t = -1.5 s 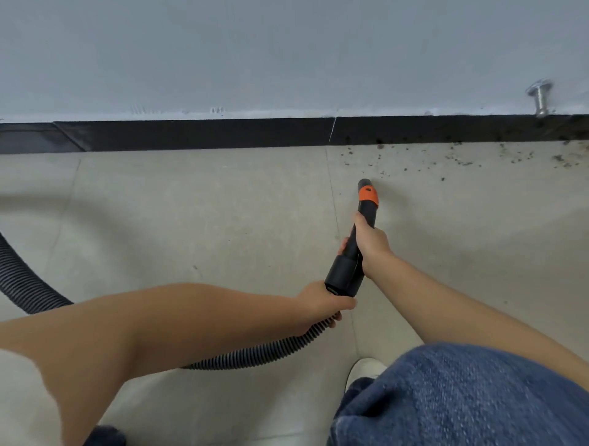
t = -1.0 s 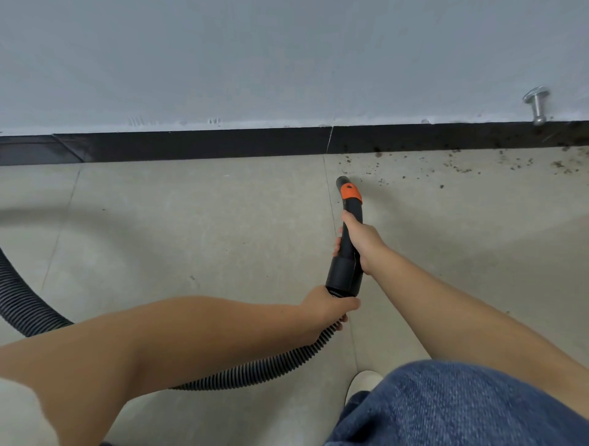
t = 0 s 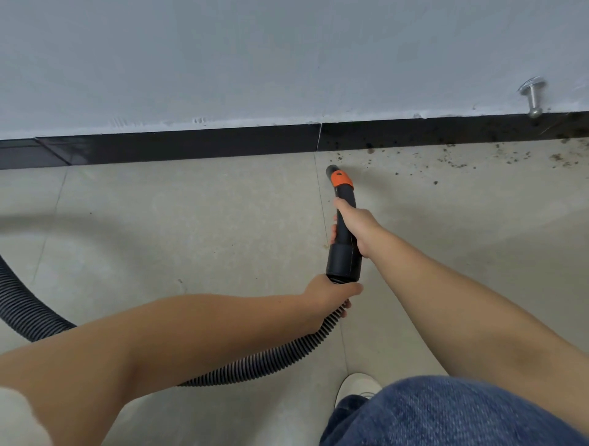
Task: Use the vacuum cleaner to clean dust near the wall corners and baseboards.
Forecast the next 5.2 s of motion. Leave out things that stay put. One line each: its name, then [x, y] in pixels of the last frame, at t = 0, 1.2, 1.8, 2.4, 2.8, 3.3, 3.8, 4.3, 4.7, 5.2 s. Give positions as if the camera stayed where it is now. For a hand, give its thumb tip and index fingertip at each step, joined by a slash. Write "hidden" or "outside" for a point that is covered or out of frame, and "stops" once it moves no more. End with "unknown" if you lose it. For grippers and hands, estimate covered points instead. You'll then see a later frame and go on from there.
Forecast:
black vacuum hose with orange-collared nozzle: [345, 241] [352, 221] [347, 214] [385, 234] [370, 274] [398, 250] [418, 241] [442, 245] [451, 224] [457, 201]
left hand: [361, 286]/[353, 286] [367, 261]/[355, 260] [368, 259]/[354, 261] [408, 284]/[398, 288] [397, 330]/[384, 339] [404, 297]/[391, 298] [427, 285]/[417, 284] [451, 288]/[440, 287] [469, 264]/[459, 264] [484, 238]/[476, 241]
right hand: [331, 203]/[335, 218] [341, 186]/[344, 199] [330, 181]/[334, 196] [361, 198]/[368, 215] [346, 230]/[350, 248] [390, 209]/[389, 227] [407, 202]/[409, 217] [433, 205]/[433, 221] [434, 187]/[435, 200] [432, 170]/[434, 182]

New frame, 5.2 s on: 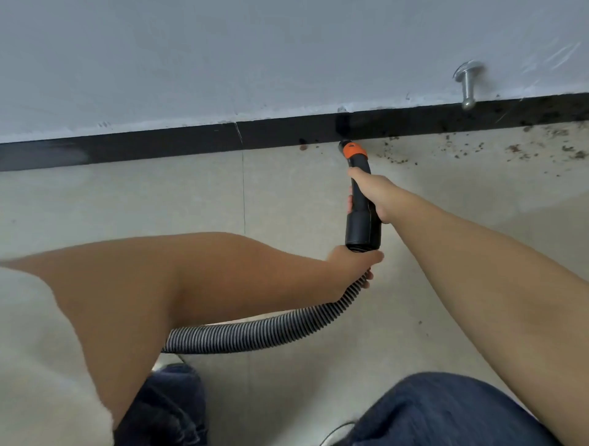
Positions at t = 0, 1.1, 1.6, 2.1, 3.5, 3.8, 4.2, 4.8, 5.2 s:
black vacuum hose with orange-collared nozzle: [363, 211] [326, 223] [362, 233] [371, 237] [374, 217] [365, 231] [420, 261] [453, 249] [433, 236]
left hand: [381, 254]/[372, 258] [350, 264]/[344, 267] [375, 281]/[365, 284] [378, 287]/[368, 287] [389, 262]/[379, 265] [373, 279]/[365, 279] [431, 316]/[423, 315] [475, 297]/[467, 295] [456, 280]/[441, 278]
right hand: [344, 175]/[349, 187] [298, 183]/[304, 201] [349, 192]/[354, 206] [362, 196]/[365, 210] [358, 178]/[366, 193] [354, 191]/[360, 205] [407, 215]/[409, 231] [433, 205]/[437, 220] [414, 196]/[419, 210]

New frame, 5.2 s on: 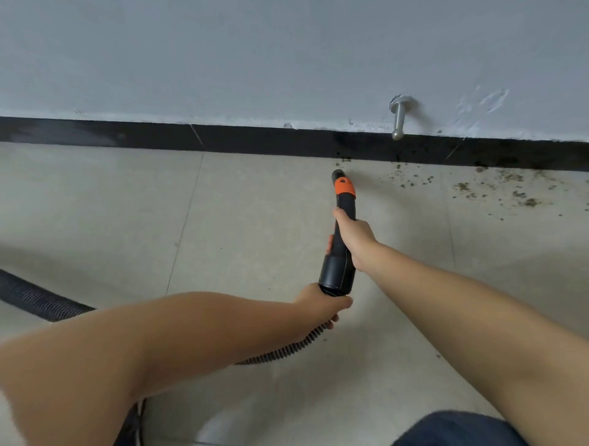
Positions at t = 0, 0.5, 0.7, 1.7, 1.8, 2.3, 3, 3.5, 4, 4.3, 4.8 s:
black vacuum hose with orange-collared nozzle: [341, 254] [356, 253] [353, 253] [343, 234] [340, 230] [359, 251] [380, 276] [373, 255] [387, 254] [396, 273] [406, 271]
left hand: [350, 299]/[341, 296] [360, 299]/[352, 296] [358, 300]/[350, 297] [351, 281]/[343, 280] [347, 276]/[339, 274] [368, 302]/[361, 299] [371, 325]/[366, 319] [374, 304]/[361, 299] [401, 304]/[389, 299] [411, 324]/[401, 318] [416, 322]/[404, 317]
right hand: [331, 213]/[336, 227] [351, 211]/[354, 227] [346, 211]/[349, 226] [329, 197]/[332, 212] [327, 193]/[330, 208] [344, 209]/[348, 225] [383, 232]/[381, 249] [372, 215]/[371, 230] [378, 216]/[382, 230] [386, 230]/[391, 245] [399, 229]/[403, 245]

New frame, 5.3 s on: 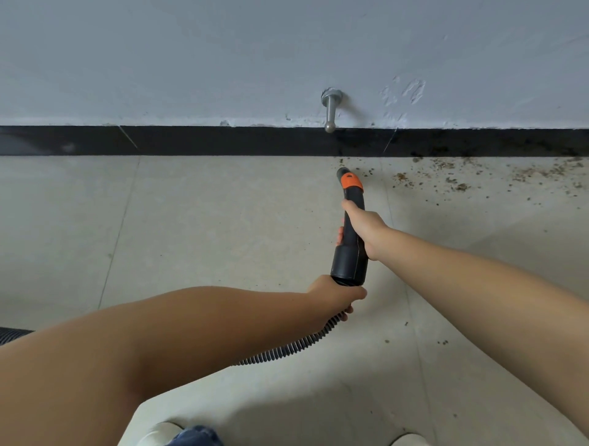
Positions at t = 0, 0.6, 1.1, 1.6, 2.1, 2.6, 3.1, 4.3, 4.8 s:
black vacuum hose with orange-collared nozzle: [352, 245] [363, 239] [351, 231] [350, 238] [363, 253] [354, 250] [330, 330] [304, 376] [316, 319]
left hand: [364, 292]/[354, 291] [375, 284]/[364, 282] [365, 275]/[355, 272] [366, 283]/[356, 282] [372, 302]/[360, 300] [362, 299]/[351, 297] [349, 395]/[338, 400] outside [319, 385]/[308, 376]
right hand: [337, 206]/[343, 220] [352, 200]/[356, 215] [338, 193]/[342, 208] [334, 200]/[339, 214] [358, 212]/[361, 227] [350, 210]/[352, 226] [316, 276]/[321, 291] [288, 313]/[293, 330] [314, 270]/[317, 287]

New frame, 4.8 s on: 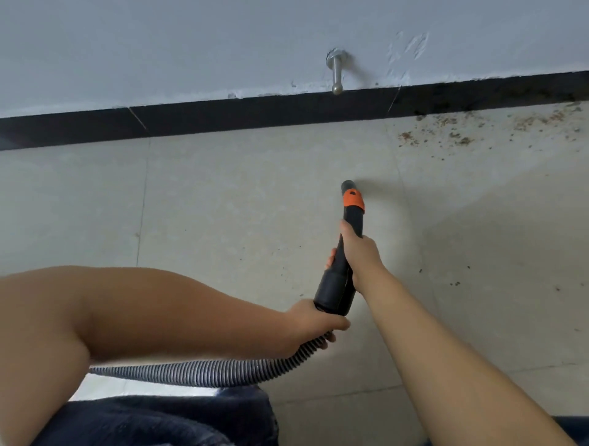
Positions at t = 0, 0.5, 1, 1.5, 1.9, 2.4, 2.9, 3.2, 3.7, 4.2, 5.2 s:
black vacuum hose with orange-collared nozzle: [341, 269] [410, 248] [440, 236] [474, 218] [487, 232] [469, 216] [501, 221] [495, 229] [507, 214] [489, 215] [475, 200]
left hand: [350, 323]/[339, 317] [412, 297]/[399, 291] [444, 281]/[427, 278] [492, 266]/[474, 266] [502, 277]/[496, 276] [479, 261]/[469, 255] [513, 270]/[500, 264] [502, 274]/[487, 266] [517, 258]/[497, 253] [514, 258]/[503, 255] [496, 241]/[486, 238]
right hand: [334, 226]/[338, 241] [407, 207]/[407, 223] [439, 196]/[439, 211] [461, 177]/[461, 196] [471, 188]/[468, 208] [456, 174]/[450, 193] [487, 179]/[474, 197] [492, 188]/[482, 204] [497, 173]/[487, 192] [465, 174]/[459, 194] [454, 161]/[447, 180]

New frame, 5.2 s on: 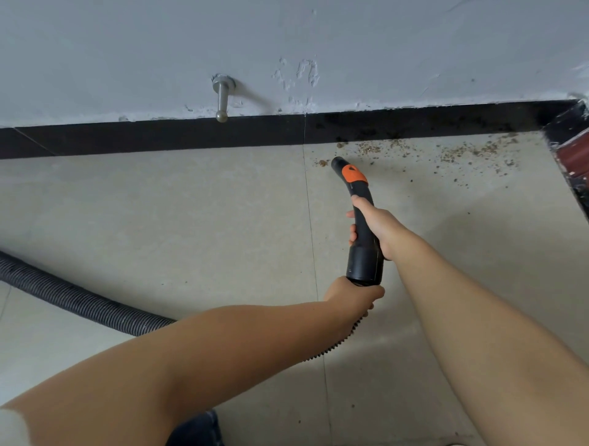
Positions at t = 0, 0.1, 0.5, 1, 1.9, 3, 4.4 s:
black vacuum hose with orange-collared nozzle: [366, 243] [357, 245] [357, 239] [344, 219] [376, 246] [388, 222] [369, 216]
left hand: [381, 291]/[373, 288] [375, 293]/[369, 290] [374, 284]/[367, 282] [362, 261]/[353, 260] [393, 294]/[386, 290] [402, 267]/[393, 263] [383, 259]/[375, 255]
right hand: [347, 198]/[346, 217] [338, 201]/[337, 219] [336, 195]/[338, 214] [322, 180]/[327, 196] [356, 200]/[356, 218] [373, 178]/[369, 197] [350, 173]/[349, 191]

